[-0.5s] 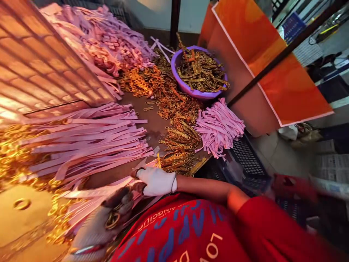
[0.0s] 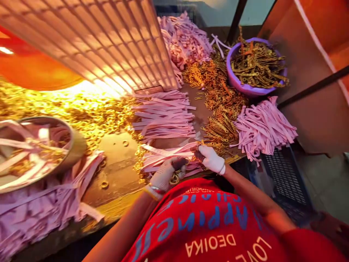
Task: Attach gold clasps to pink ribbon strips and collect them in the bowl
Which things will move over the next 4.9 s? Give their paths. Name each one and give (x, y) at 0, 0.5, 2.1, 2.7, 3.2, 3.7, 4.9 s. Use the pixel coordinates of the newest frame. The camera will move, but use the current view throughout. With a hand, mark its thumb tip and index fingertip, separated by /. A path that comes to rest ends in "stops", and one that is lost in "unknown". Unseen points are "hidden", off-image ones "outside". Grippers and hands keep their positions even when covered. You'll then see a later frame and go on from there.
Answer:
pink ribbon strip with gold clasp: (168, 153) (165, 154) (158, 149) (163, 155) (163, 154) (168, 152) hidden
gold chain piece: (195, 153) (187, 163) (182, 149) (182, 156) (185, 157) (197, 149) hidden
right hand: (194, 155)/(191, 154) (190, 170)/(189, 164) (188, 154)/(184, 152) (187, 161)/(186, 158) (190, 163)/(189, 158) (192, 160)/(194, 156) (192, 162)/(181, 155)

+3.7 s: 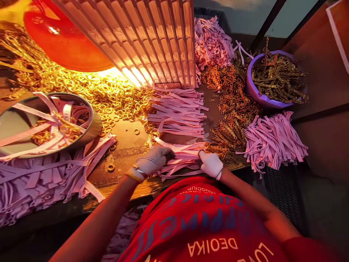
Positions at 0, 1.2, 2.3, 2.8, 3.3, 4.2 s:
right hand: (198, 160)/(200, 157) (199, 162)/(190, 153) (200, 158)/(192, 148) (199, 144)/(202, 138) (197, 150)/(195, 141) unknown

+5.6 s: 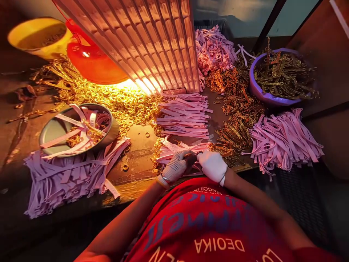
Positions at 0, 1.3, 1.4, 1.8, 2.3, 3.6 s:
gold chain piece: hidden hidden hidden (233, 142) (216, 146) (201, 162)
left hand: (197, 158)/(196, 162) (168, 159)/(170, 161) (163, 156)/(166, 156) (186, 160)/(190, 160) (207, 164)/(205, 168) (199, 160)/(194, 167)
right hand: (203, 159)/(202, 160) (203, 164)/(203, 160) (205, 164)/(205, 160) (233, 145)/(234, 143) (215, 143)/(214, 140) (206, 166)/(204, 164)

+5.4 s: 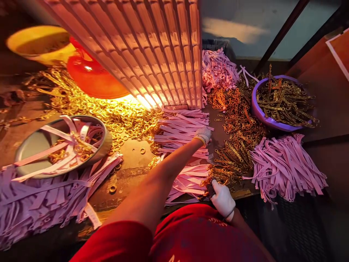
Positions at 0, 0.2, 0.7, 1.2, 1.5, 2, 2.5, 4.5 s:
pink ribbon strip with gold clasp: (183, 137) (178, 141) (178, 167) (183, 166) (180, 167) (185, 164) (187, 169) hidden
gold chain piece: (209, 185) (211, 176) (195, 186) (203, 188) (200, 187) (205, 186) hidden hidden
left hand: (214, 134)/(211, 134) (205, 143)/(204, 146) (192, 190)/(188, 195) (205, 202)/(199, 203) (201, 200)/(198, 202) (201, 192)/(200, 197) (177, 176)/(179, 176) (199, 180)/(198, 181)
right hand: (215, 190)/(211, 187) (217, 186)/(211, 181) (200, 193)/(198, 186) (208, 191)/(205, 186) (208, 192)/(204, 185) (212, 189)/(210, 183) (229, 161)/(227, 158) unknown

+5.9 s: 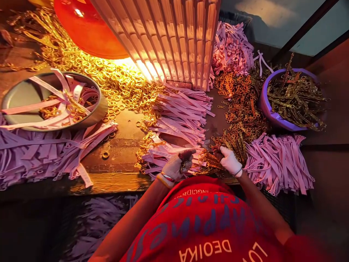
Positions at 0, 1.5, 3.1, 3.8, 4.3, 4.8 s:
pink ribbon strip with gold clasp: hidden hidden hidden (175, 136) (179, 129) (182, 127)
gold chain piece: hidden hidden hidden (202, 155) (208, 138) (202, 135)
left hand: (193, 152)/(195, 152) (203, 161)/(201, 156) (194, 152)/(192, 154) (199, 146)/(195, 145) (195, 136)/(196, 134) (193, 134)/(193, 136)
right hand: (214, 155)/(211, 151) (202, 159)/(203, 152) (204, 155)/(205, 157) (201, 158)/(200, 157) (208, 144)/(205, 140) (205, 142)/(200, 137)

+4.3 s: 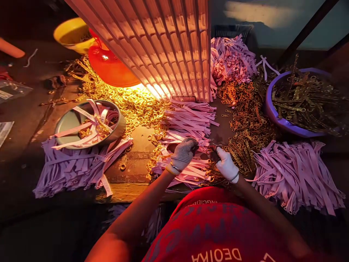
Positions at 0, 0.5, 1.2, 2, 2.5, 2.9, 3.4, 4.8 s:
pink ribbon strip with gold clasp: (183, 141) (185, 140) (182, 150) (185, 150) (185, 148) (186, 149) (185, 163) hidden
gold chain piece: (212, 149) (204, 147) (201, 163) (205, 167) (207, 163) (206, 165) hidden hidden
left hand: (198, 147)/(200, 145) (195, 146)/(196, 147) (202, 168)/(199, 169) (204, 171)/(200, 175) (206, 169)/(206, 172) (204, 174)/(205, 177) (167, 167)/(170, 164) (207, 176)/(204, 177)
right hand: (211, 156)/(208, 152) (208, 153)/(203, 148) (207, 167)/(205, 163) (210, 173)/(208, 170) (216, 168)/(210, 163) (212, 175)/(209, 170) (224, 168)/(225, 165) (207, 178)/(210, 176)

